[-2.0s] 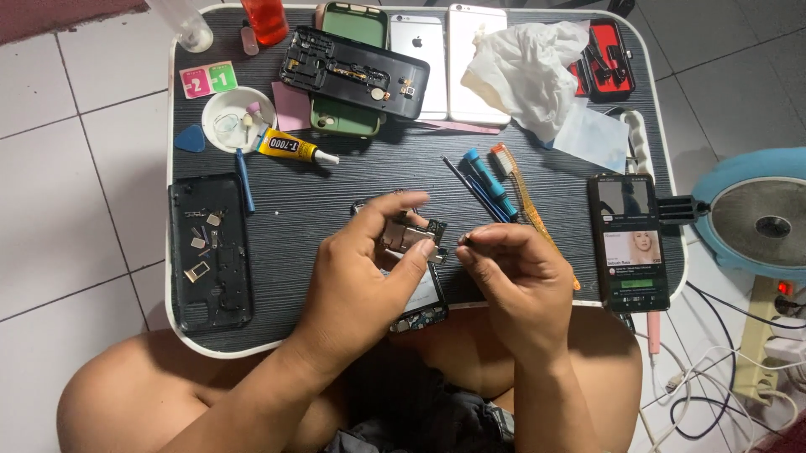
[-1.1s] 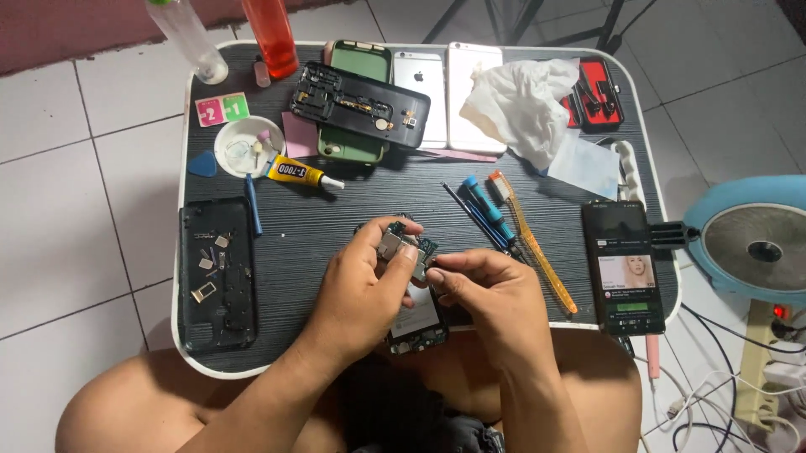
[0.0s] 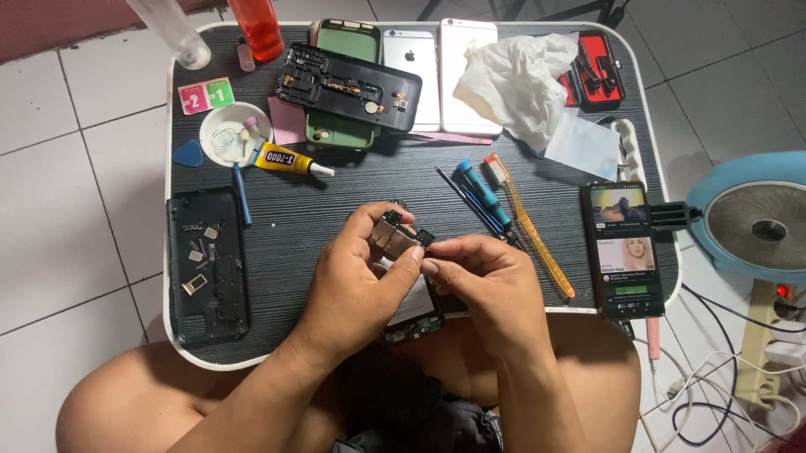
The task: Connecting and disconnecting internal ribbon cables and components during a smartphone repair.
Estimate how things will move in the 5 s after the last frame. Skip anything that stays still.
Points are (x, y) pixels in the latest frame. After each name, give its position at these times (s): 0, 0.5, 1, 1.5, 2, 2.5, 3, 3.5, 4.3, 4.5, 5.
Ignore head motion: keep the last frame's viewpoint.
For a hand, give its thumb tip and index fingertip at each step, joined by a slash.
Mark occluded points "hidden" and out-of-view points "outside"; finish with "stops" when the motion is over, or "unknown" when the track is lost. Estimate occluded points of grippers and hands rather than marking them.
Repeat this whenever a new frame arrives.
phone motherboard with metal shields: (399, 238) (402, 237) (412, 239) (409, 247) (383, 214) (363, 216) (339, 202) (331, 194) (335, 193) (357, 204) (365, 214)
tiny black camera module: (427, 252) (434, 251) (441, 250) (431, 253) (403, 283) (412, 256) (403, 255) (392, 256) stops
small silver component with flex connector: (398, 97) (398, 97) (398, 97) (398, 97) (398, 97) (398, 97) (398, 97) (396, 129) (392, 183) (391, 197) (391, 199)
left hand: (411, 254)/(410, 222) (418, 260)/(411, 220) (423, 269)/(416, 199) (414, 264)/(426, 216) (384, 233)/(372, 177) (372, 224)/(371, 174) (350, 206)/(348, 163) (337, 200)/(327, 160) (335, 202)/(330, 158) (348, 212)/(356, 188) (374, 216)/(388, 215)
right hand: (426, 268)/(435, 248) (445, 261)/(434, 253) (454, 257)/(441, 246) (444, 271)/(448, 255) (423, 298)/(409, 280) (427, 263)/(426, 248) (424, 263)/(413, 243) (407, 90)/(408, 93) (401, 132)/(400, 133) (404, 186)/(402, 188) (408, 196)/(403, 192)

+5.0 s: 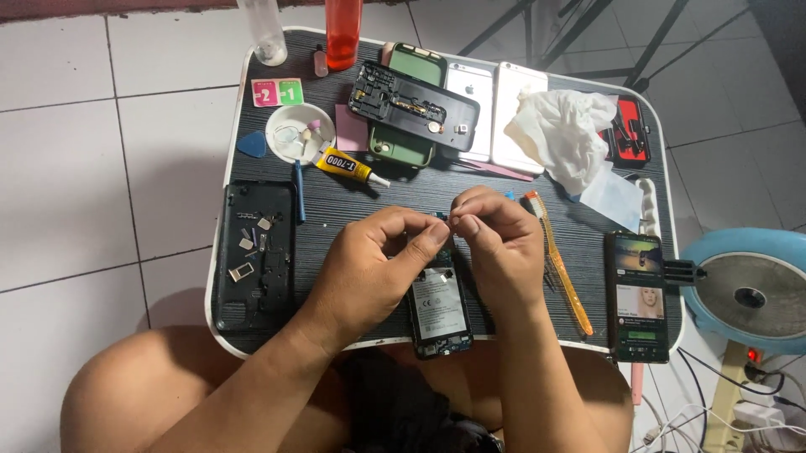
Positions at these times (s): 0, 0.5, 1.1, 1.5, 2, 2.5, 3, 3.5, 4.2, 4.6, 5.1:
phone motherboard with metal shields: (426, 230) (423, 233) (430, 228) (431, 230) (429, 231) (433, 229) (438, 227) (444, 225) (433, 226) stops
small silver component with flex connector: (448, 220) (440, 226) (441, 233) (441, 235) (441, 236) (444, 237) hidden hidden (446, 227) (445, 233) (442, 235)
left hand: (438, 234)/(444, 234) (431, 233)/(433, 237) (419, 235)/(423, 198) (426, 234)/(429, 200) (431, 246)/(434, 202) (437, 245)/(438, 192) (447, 238)/(451, 182) (448, 252)/(438, 175) (442, 251)/(436, 197) (440, 254)/(439, 204) (437, 253)/(443, 216)
right hand: (463, 219)/(456, 214) (444, 238)/(443, 227) (453, 255)/(446, 239) (450, 252)/(447, 241) (447, 256)/(444, 243) (452, 253)/(447, 240) (459, 247)/(456, 240) (463, 247)/(462, 241) (456, 246)/(451, 247) (452, 248)/(447, 249) (447, 257)/(445, 241)

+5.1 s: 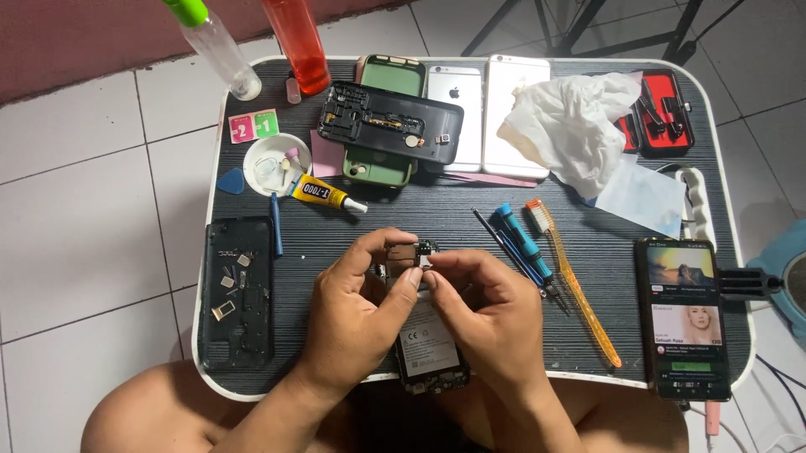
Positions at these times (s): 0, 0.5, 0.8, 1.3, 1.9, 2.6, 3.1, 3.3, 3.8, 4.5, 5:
phone motherboard with metal shields: (408, 259) (407, 253) (407, 254) (390, 251) (392, 256) (396, 248) (371, 230) (394, 237) (390, 239) (392, 243) (393, 247)
tiny black camera module: (437, 300) (437, 300) (437, 300) (437, 300) (446, 304) (433, 250) (432, 242) (427, 237) (424, 240) (424, 243) hidden
left hand: (415, 284)/(416, 243) (414, 277)/(410, 238) (411, 277)/(407, 235) (390, 255)/(362, 221) (405, 269)/(377, 198) (400, 250)/(397, 224) (380, 244)/(365, 191) (393, 252)/(390, 196) (407, 252)/(400, 205) (407, 257)/(394, 197) (403, 264)/(386, 188)
right hand: (431, 284)/(430, 266) (432, 285)/(437, 255) (434, 286)/(441, 256) (477, 322)/(469, 296) (461, 320)/(457, 307) (441, 268)/(439, 254) (439, 251)/(440, 240) (438, 252)/(435, 238) (432, 258)/(429, 239) (426, 268)/(429, 241) (436, 275)/(439, 235)

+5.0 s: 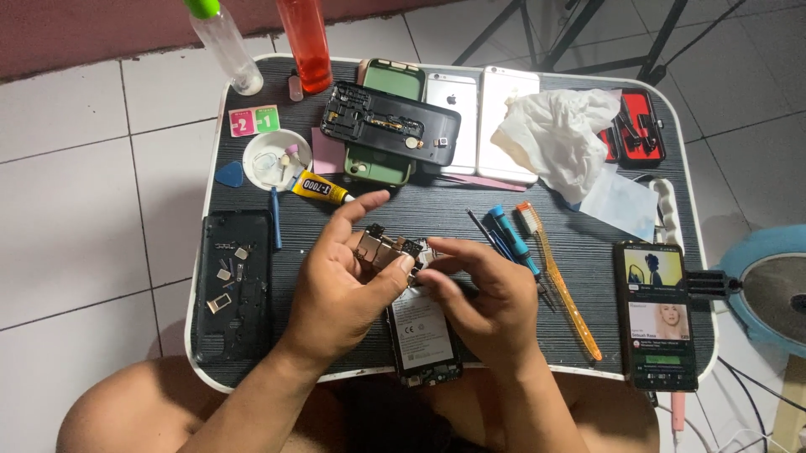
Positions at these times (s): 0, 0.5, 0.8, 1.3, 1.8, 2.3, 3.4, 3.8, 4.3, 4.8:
phone motherboard with metal shields: (390, 253) (396, 276) (393, 277) (405, 280) (428, 294) (429, 294) (428, 303) (431, 305) (434, 309) (433, 311)
left hand: (401, 270)/(385, 196) (401, 293)/(427, 243) (403, 292)/(428, 245) (395, 294)/(412, 218) (421, 309)/(429, 294) (420, 306)/(428, 293) (423, 314)/(434, 308) (422, 322)/(430, 305) (426, 316)/(438, 304) (431, 319)/(438, 308)
right hand: (430, 281)/(434, 243) (422, 299)/(425, 291) (419, 295)/(422, 288) (430, 290)/(438, 288) (443, 299)/(459, 300) (438, 302)/(453, 301) (439, 304)/(453, 307) stops

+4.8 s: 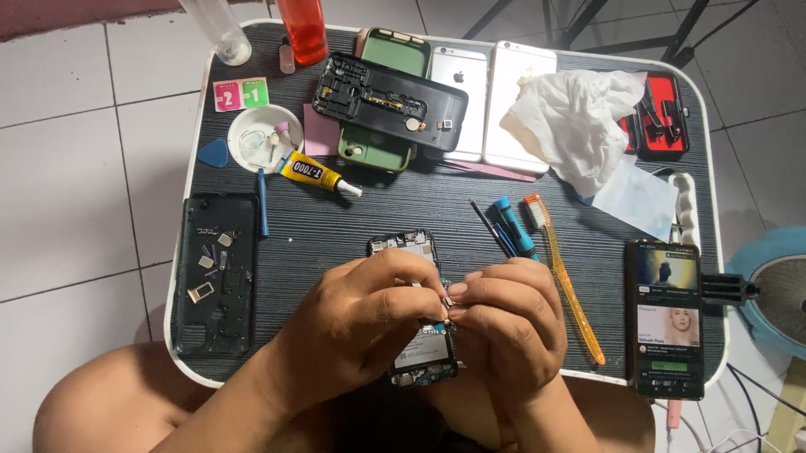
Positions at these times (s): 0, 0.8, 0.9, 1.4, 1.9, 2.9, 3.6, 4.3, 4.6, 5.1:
phone motherboard with metal shields: (433, 315) (440, 316) (438, 318) (431, 296) (431, 280) (428, 289) (421, 298) stops
left hand: (430, 322)/(438, 312) (432, 328)/(436, 315) (432, 329)/(433, 318) (435, 308)/(439, 295) (422, 296)/(434, 280) (430, 313)/(422, 302) (425, 312)/(410, 298) (423, 309)/(411, 288) (425, 307)/(415, 295) (432, 308)/(425, 297)
right hand: (445, 307)/(460, 311) (445, 320)/(470, 325) (444, 322)/(467, 329) (436, 302)/(447, 296) (438, 291)/(444, 287) (444, 303)/(454, 299) (441, 305)/(450, 303) (434, 298)/(443, 300) (440, 290)/(447, 300) (443, 286)/(450, 294)

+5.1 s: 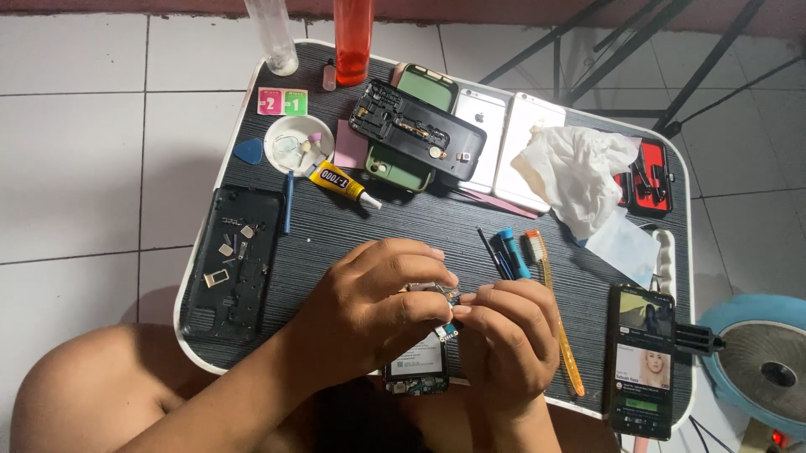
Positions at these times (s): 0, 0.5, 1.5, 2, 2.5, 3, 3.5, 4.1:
phone motherboard with metal shields: (443, 315) (444, 319) (448, 330) (398, 258) (423, 287) (384, 240) (411, 271) (420, 283)
tiny black camera module: hidden hidden hidden (468, 301) (459, 304) (471, 294) (457, 300) (442, 296)
small silver component with flex connector: hidden hidden hidden (409, 251) (403, 241) (397, 233) (428, 253) hidden
left hand: (450, 320)/(448, 309) (450, 321)/(450, 312) (443, 336)/(445, 328) (394, 283)/(386, 272) (411, 293)/(407, 284) (374, 254)/(365, 245) (396, 290)/(403, 259) (399, 299)/(424, 263)
right hand: (455, 303)/(463, 311) (454, 302)/(463, 315) (448, 327)/(461, 323) (463, 303)/(473, 298) (457, 302)/(467, 301) (468, 292)/(477, 290) (456, 298)/(464, 296) (441, 302)/(446, 296)

